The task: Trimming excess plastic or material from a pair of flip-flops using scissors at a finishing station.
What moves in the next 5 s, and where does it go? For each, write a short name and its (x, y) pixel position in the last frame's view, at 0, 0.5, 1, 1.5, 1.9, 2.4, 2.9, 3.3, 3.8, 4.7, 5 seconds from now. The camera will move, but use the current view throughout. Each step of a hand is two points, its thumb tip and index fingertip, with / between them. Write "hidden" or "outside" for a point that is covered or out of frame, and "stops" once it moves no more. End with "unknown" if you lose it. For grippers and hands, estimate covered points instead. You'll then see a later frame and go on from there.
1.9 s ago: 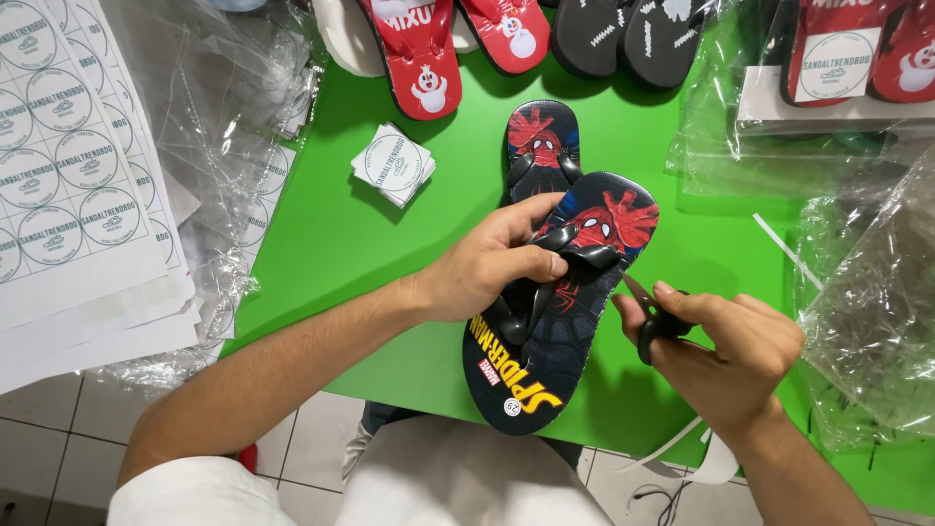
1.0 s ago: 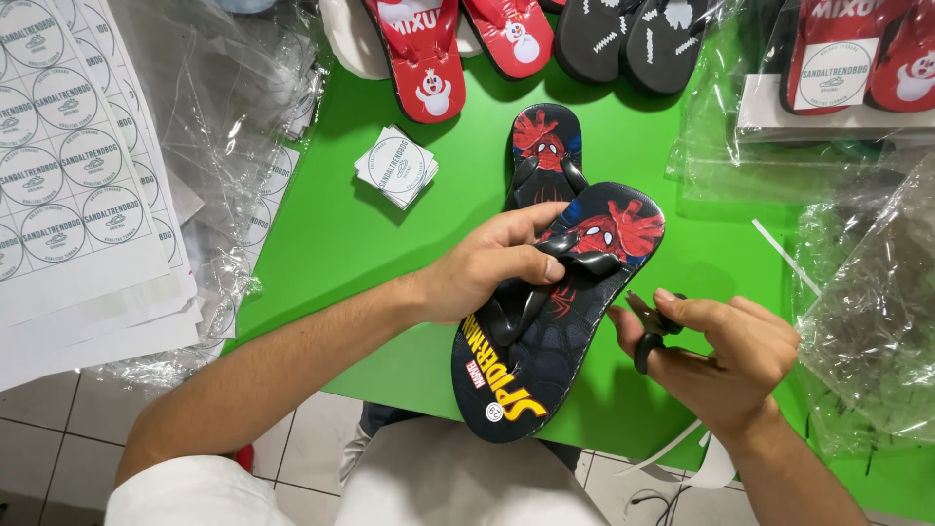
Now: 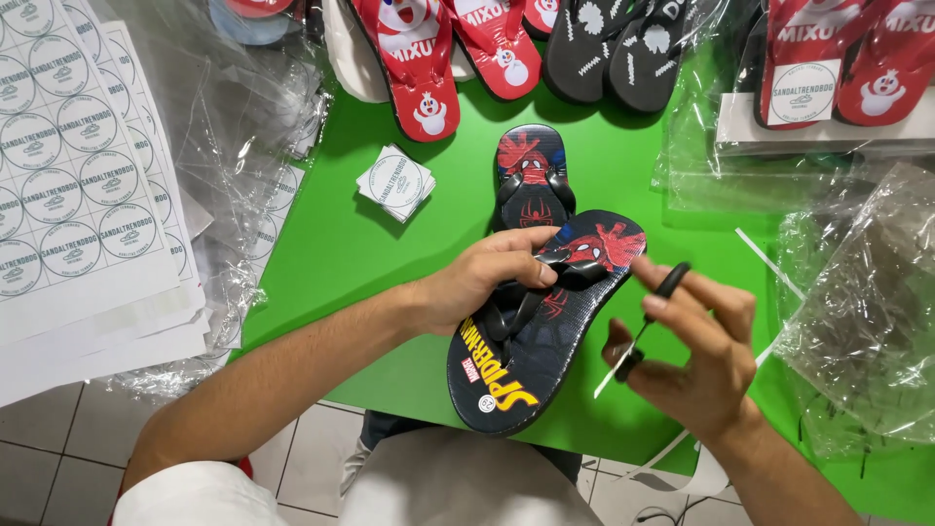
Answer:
black Spider-Man flip-flop: (544, 321) (544, 316) (552, 315) (560, 323) (547, 328) (545, 322) (545, 321) (546, 314) (543, 310) (547, 299) (548, 286)
black-handled scissors: (637, 338) (642, 335) (664, 322) (650, 314) (641, 319) (640, 318) (636, 319) (627, 318) (621, 317) (617, 312) (643, 313)
left hand: (552, 275)/(584, 261) (553, 274)/(585, 250) (556, 279)/(591, 233) (557, 286)/(589, 233) (554, 287)/(591, 253) (553, 282)/(590, 243) (551, 281)/(584, 248) (553, 276)/(583, 237) (551, 274)/(579, 221) (553, 265)/(567, 220) (550, 256)/(563, 199)
right hand: (621, 312)/(651, 303) (626, 314)/(661, 298) (645, 301)/(688, 279) (633, 298)/(660, 288) (630, 313)/(647, 296) (633, 307)/(639, 290) (628, 307)/(634, 294) (622, 308)/(632, 300) (614, 307)/(629, 308) (619, 305)/(626, 307) (623, 301)/(642, 292)

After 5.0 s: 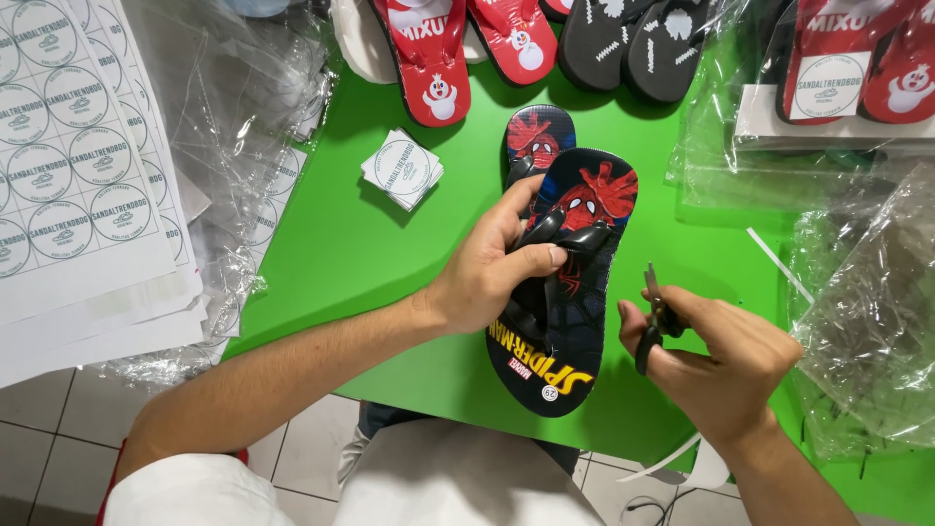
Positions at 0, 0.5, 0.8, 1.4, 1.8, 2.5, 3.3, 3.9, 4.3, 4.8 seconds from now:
black Spider-Man flip-flop: (561, 282) (566, 312) (561, 327) (538, 333) (531, 330) (535, 321) (532, 325) (523, 330) stops
black-handled scissors: (656, 311) (647, 315) (650, 322) (640, 327) (633, 330) (635, 328) (639, 333) (629, 333) stops
left hand: (565, 251)/(578, 191) (566, 273)/(600, 224) (569, 283)/(611, 258) (558, 288)/(595, 274) (555, 288)/(590, 276) (554, 281)/(589, 266) (552, 283)/(580, 279) (549, 290)/(583, 288) stops
right hand: (636, 298)/(656, 290) (639, 296)/(647, 295) (642, 307)/(652, 299) (644, 337)/(647, 307) (642, 341)/(640, 313) (629, 321)/(640, 311) (626, 325)/(647, 320) (633, 345)/(639, 317) (640, 345)/(634, 315) (628, 340)/(638, 324)

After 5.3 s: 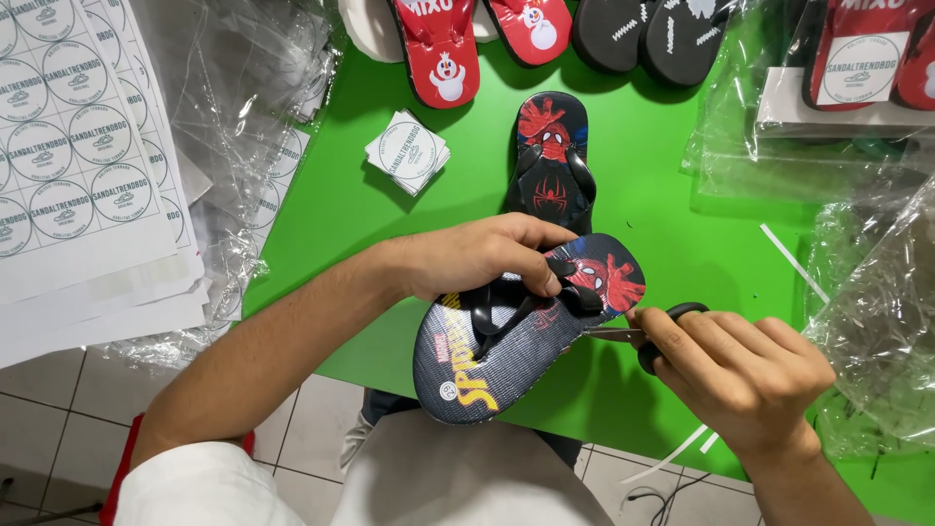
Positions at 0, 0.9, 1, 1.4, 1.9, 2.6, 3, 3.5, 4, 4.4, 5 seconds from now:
black Spider-Man flip-flop: (527, 326) (527, 328) (529, 328) (529, 327) (529, 325) (537, 320) (544, 313) (544, 317) (541, 314) (549, 308) (557, 303)
black-handled scissors: (637, 336) (637, 339) (637, 338) (643, 340) (647, 337) (657, 331) (656, 326) (650, 325) (644, 323) (643, 323) (635, 321)
left hand: (557, 289)/(595, 287) (557, 292)/(602, 286) (559, 292)/(600, 286) (560, 288)/(598, 284) (559, 287)/(596, 285) (564, 286)/(612, 255) (568, 280)/(615, 239) (569, 282)/(609, 256) (565, 279)/(607, 252) (570, 269)/(604, 236) (576, 265)/(602, 227)
right hand: (646, 342)/(650, 317) (645, 327)/(646, 321) (644, 337)/(651, 324) (656, 333)/(648, 321) (645, 330)/(656, 326) (651, 324)/(667, 320) (660, 338)/(665, 305) (657, 336)/(661, 305) (654, 309)/(658, 312) (651, 310)/(654, 314) (624, 308)/(650, 320)

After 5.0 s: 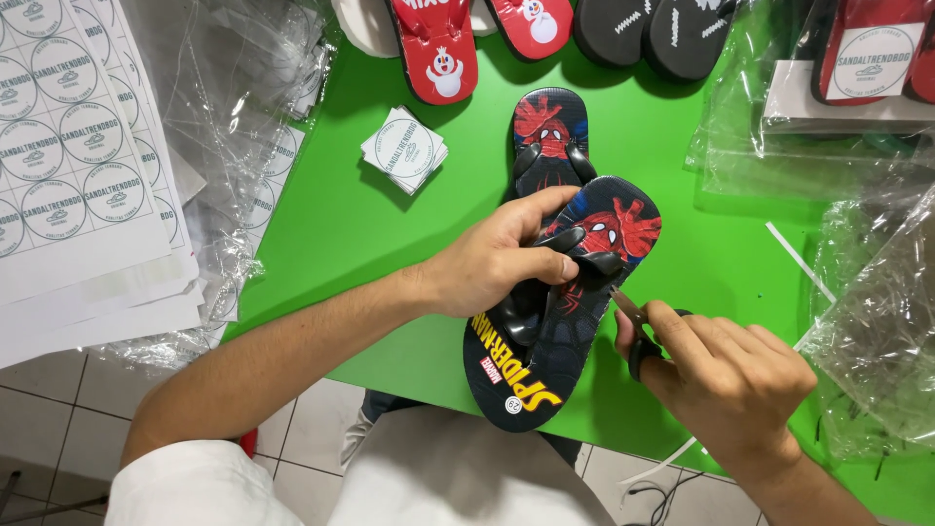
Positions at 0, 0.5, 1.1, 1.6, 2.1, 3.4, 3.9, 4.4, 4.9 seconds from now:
black-handled scissors: (638, 321) (641, 322) (644, 323) (645, 322) (647, 320) (655, 312) (650, 312) (670, 315) (657, 317)
left hand: (578, 265)/(605, 226) (577, 267)/(607, 214) (579, 267)/(606, 221) (581, 268)/(609, 212) (579, 269)/(608, 208) (577, 254)/(610, 206) (579, 257)/(606, 219) (582, 257)/(613, 210) (582, 263)/(614, 214)
right hand: (627, 309)/(653, 321) (632, 308)/(656, 319) (638, 307)/(654, 321) (639, 304)/(658, 322) (650, 303)/(665, 322) (645, 289)/(659, 298) (642, 291)/(653, 302) (644, 292)/(671, 301) (636, 298)/(658, 311)

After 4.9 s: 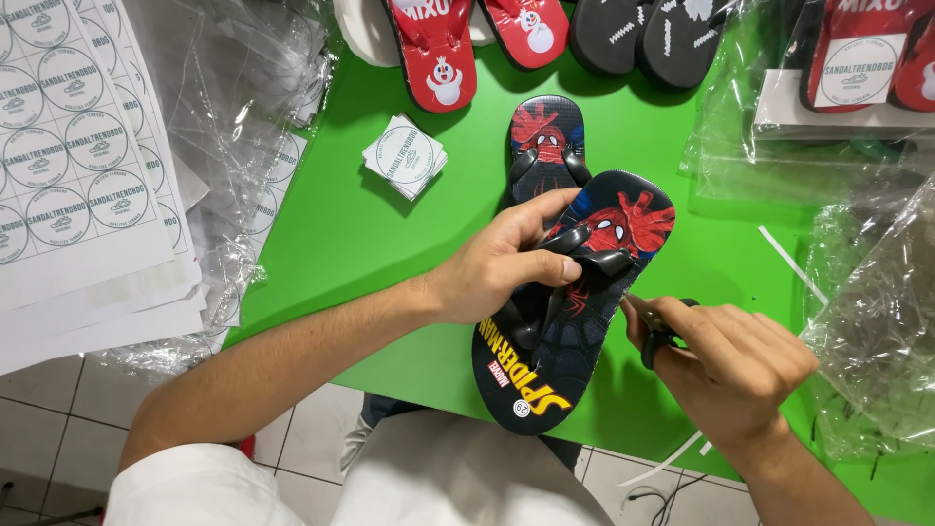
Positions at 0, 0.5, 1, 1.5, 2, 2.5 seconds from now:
left hand: (578, 266)/(609, 219) (574, 267)/(606, 219) (573, 267)/(606, 212) (573, 269)/(602, 201) stops

